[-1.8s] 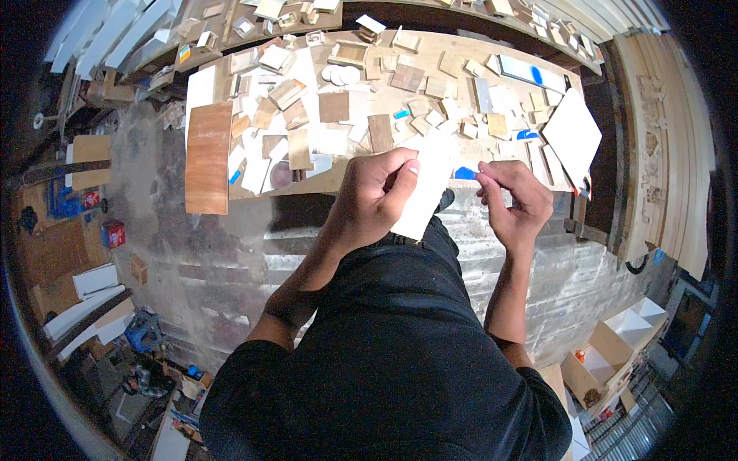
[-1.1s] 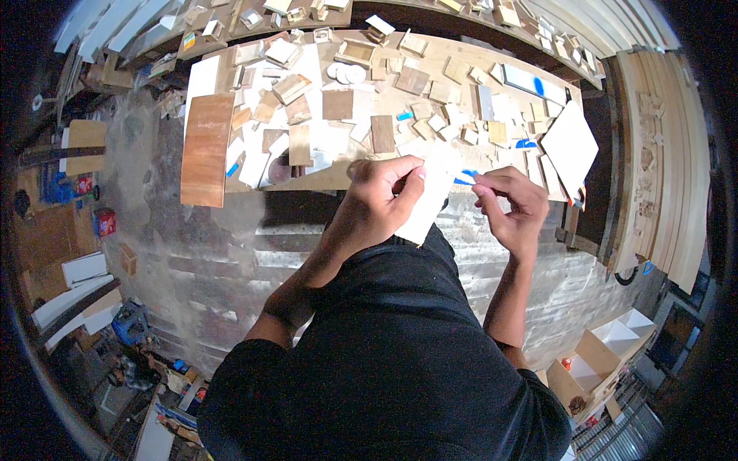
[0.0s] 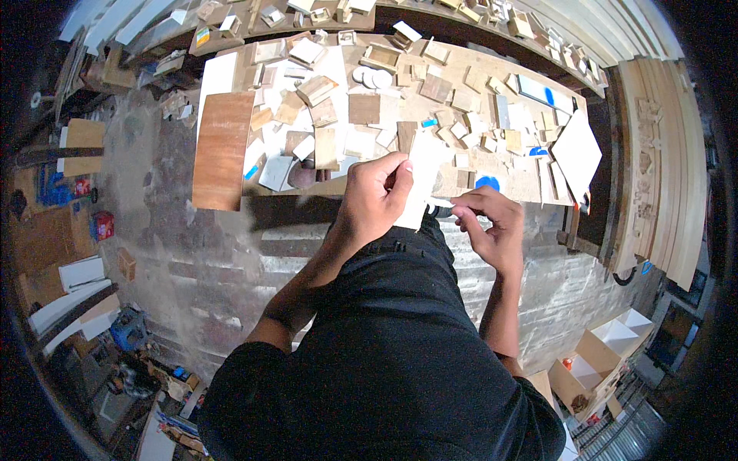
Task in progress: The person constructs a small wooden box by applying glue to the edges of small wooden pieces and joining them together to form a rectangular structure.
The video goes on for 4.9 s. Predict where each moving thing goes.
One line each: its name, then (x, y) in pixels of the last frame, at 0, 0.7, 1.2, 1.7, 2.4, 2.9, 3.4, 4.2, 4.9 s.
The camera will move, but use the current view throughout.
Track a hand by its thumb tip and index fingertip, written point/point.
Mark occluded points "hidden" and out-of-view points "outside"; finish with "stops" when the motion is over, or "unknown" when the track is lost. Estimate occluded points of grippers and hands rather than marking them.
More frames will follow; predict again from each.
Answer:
thin rectangular wooden panel: (419, 180) (380, 183) (407, 212) stops
thin glue applicator stick: (441, 203) (446, 186) (431, 181) (429, 187) (432, 183) (431, 182) (431, 182) (433, 182) (426, 182)
left hand: (409, 165)/(403, 177) (376, 171)/(373, 176) (404, 210)/(399, 211) stops
right hand: (459, 208)/(459, 202) (455, 191)/(456, 187) (437, 184)/(438, 183) (434, 188)/(435, 187) (437, 183)/(439, 184) (434, 187)/(437, 187) (434, 184)/(435, 186) (441, 183)/(442, 186) (432, 180)/(434, 181)

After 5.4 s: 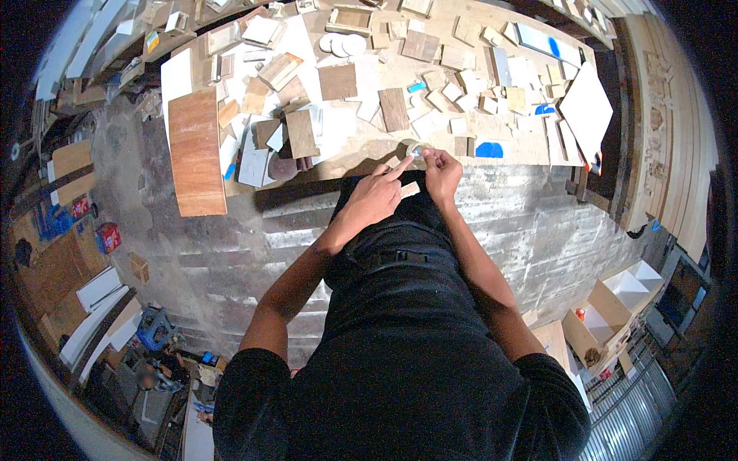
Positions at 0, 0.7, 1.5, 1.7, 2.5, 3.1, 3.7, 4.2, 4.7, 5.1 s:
thin rectangular wooden panel: (406, 191) (408, 190) (394, 164) (401, 148) (414, 126) (414, 130) (412, 145) (402, 152) (395, 163) (400, 167)
thin glue applicator stick: (420, 152) (435, 157) (442, 157) (448, 158) (448, 166) (451, 166) (446, 166) (428, 190) (416, 208) (422, 200)
left hand: (399, 192)/(388, 195) (402, 189)/(393, 192) (385, 159)/(385, 160) (386, 138)/(392, 149) (398, 109)/(399, 111) (396, 115)/(396, 115) (396, 127)/(397, 128) (386, 132)/(387, 136) (381, 143)/(384, 146) (385, 145)/(387, 148)
right hand: (426, 151)/(428, 152) (449, 158)/(446, 158) (459, 153)/(453, 156) (466, 150)/(459, 154) (467, 151)/(473, 167) (474, 148)/(483, 166) (469, 170)/(477, 170) (445, 195)/(442, 191) (439, 211)/(438, 208) (445, 202)/(438, 194)

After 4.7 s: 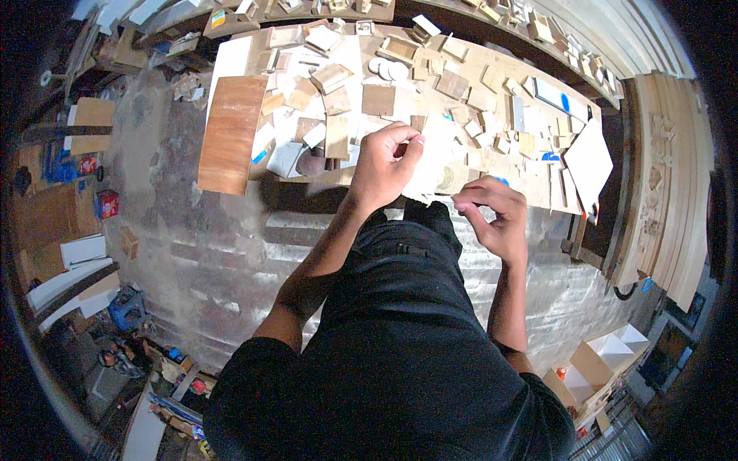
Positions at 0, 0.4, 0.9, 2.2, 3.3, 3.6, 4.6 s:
thin rectangular wooden panel: (429, 159) (432, 163) (460, 171) (509, 216) (499, 197) (502, 196) (509, 203)
thin glue applicator stick: (442, 198) (447, 194) (473, 205) (535, 194) (516, 225) (516, 236) (510, 228)
left hand: (421, 140)/(421, 144) (424, 142)/(423, 147) (449, 153)/(444, 158) (507, 201)/(497, 203) (495, 184)/(489, 186) (496, 187)/(491, 188) (504, 195)/(499, 194)
right hand: (461, 203)/(460, 199) (465, 200)/(461, 189) (492, 210)/(486, 202) (544, 202)/(547, 196) (529, 229)/(526, 224) (528, 239)/(527, 234) (517, 232)/(516, 228)

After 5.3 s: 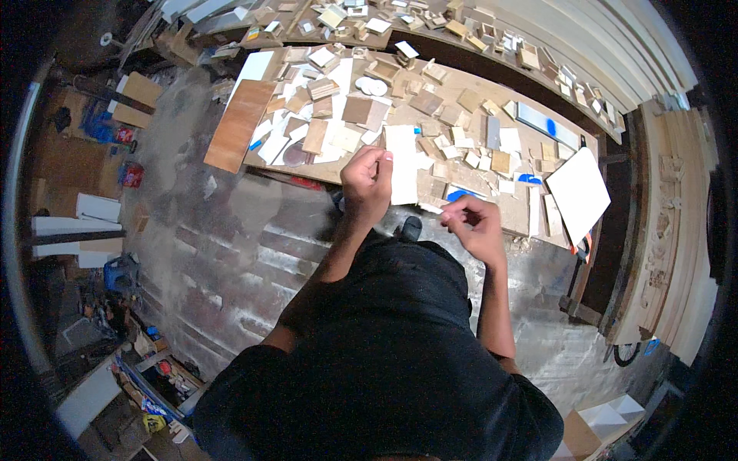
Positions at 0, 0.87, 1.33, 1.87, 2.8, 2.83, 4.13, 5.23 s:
thin rectangular wooden panel: (401, 165) (404, 177) (417, 193) (414, 203) (401, 188) (399, 187) (388, 182) (388, 178)
thin glue applicator stick: (429, 209) (417, 216) (444, 177) (437, 189) (417, 222) (414, 228) (410, 215) (422, 216)
left hand: (389, 154)/(390, 159) (391, 165)/(389, 173) (408, 181)/(405, 186) (406, 190)/(402, 195) (388, 173)/(388, 182) (387, 173)/(388, 183) (376, 175)/(375, 179) (375, 173)/(376, 180)
right hand: (444, 216)/(445, 215) (441, 217)/(446, 217) (460, 193)/(458, 187) (456, 195)/(453, 188) (438, 231)/(432, 225) (437, 232)/(431, 226) (421, 218)/(420, 216) (433, 213)/(435, 229)

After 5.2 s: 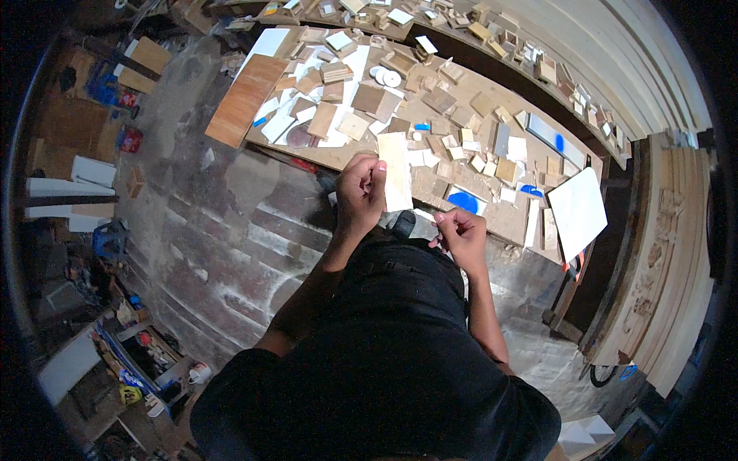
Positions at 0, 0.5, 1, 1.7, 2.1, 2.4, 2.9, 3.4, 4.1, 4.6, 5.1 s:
thin rectangular wooden panel: (395, 172) (396, 173) (409, 184) (417, 188) (421, 191) (405, 189) (371, 198) (361, 171) (367, 155) (365, 138) (358, 150)
thin glue applicator stick: (424, 214) (423, 218) (426, 215) (438, 187) (446, 181) (443, 165) (401, 174) (402, 168) (421, 159) (404, 181) (402, 179)
left hand: (383, 165)/(383, 172) (385, 167)/(386, 173) (398, 174)/(397, 175) (410, 176)/(408, 176) (415, 179)/(410, 180) (398, 178)/(394, 179) (361, 186)/(364, 196) (353, 157)/(355, 165) (361, 141)/(361, 148) (362, 125)/(362, 134) (352, 137)/(355, 144)
right hand: (436, 213)/(435, 229) (435, 216)/(433, 231) (435, 210)/(440, 224) (449, 182)/(453, 196) (457, 171)/(461, 185) (454, 167)/(457, 176) (404, 173)/(409, 173) (409, 163)/(412, 163) (425, 156)/(428, 166) (407, 180)/(411, 185) (403, 185)/(409, 188)

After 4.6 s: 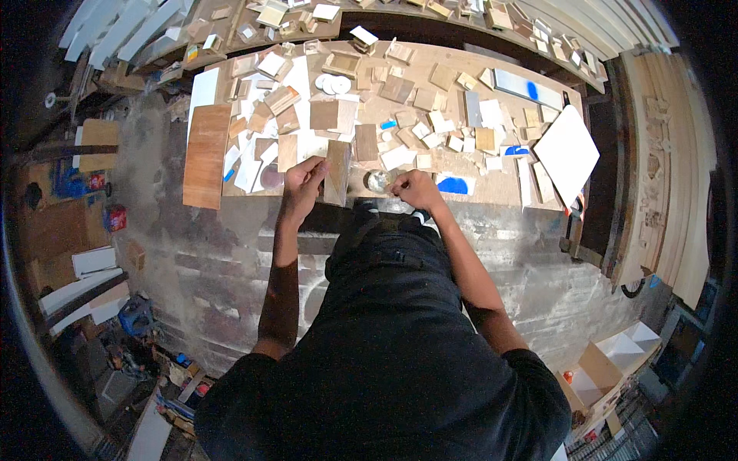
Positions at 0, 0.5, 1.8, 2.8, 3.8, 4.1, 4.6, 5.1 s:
thin rectangular wooden panel: (337, 173) (334, 185) (376, 181) (500, 209) (497, 211) (496, 208) (503, 200) (501, 195)
small wooden box with blue paint patch: (453, 184) (453, 184) (453, 184) (453, 184) (456, 185) (467, 176) (472, 170) (465, 165)
left hand: (329, 163)/(332, 168) (323, 177)/(329, 178) (367, 172)/(369, 175) (497, 177)/(498, 173) (444, 192)/(454, 170) (463, 190)/(457, 164) (476, 173)/(469, 163) (472, 168)/(465, 156)
right hand: (391, 187)/(397, 190) (389, 190)/(396, 190) (454, 158)/(450, 175) (519, 221)/(495, 195) (504, 216)/(497, 199) (503, 216)/(498, 197) (516, 206)/(505, 186) (515, 203)/(502, 180)

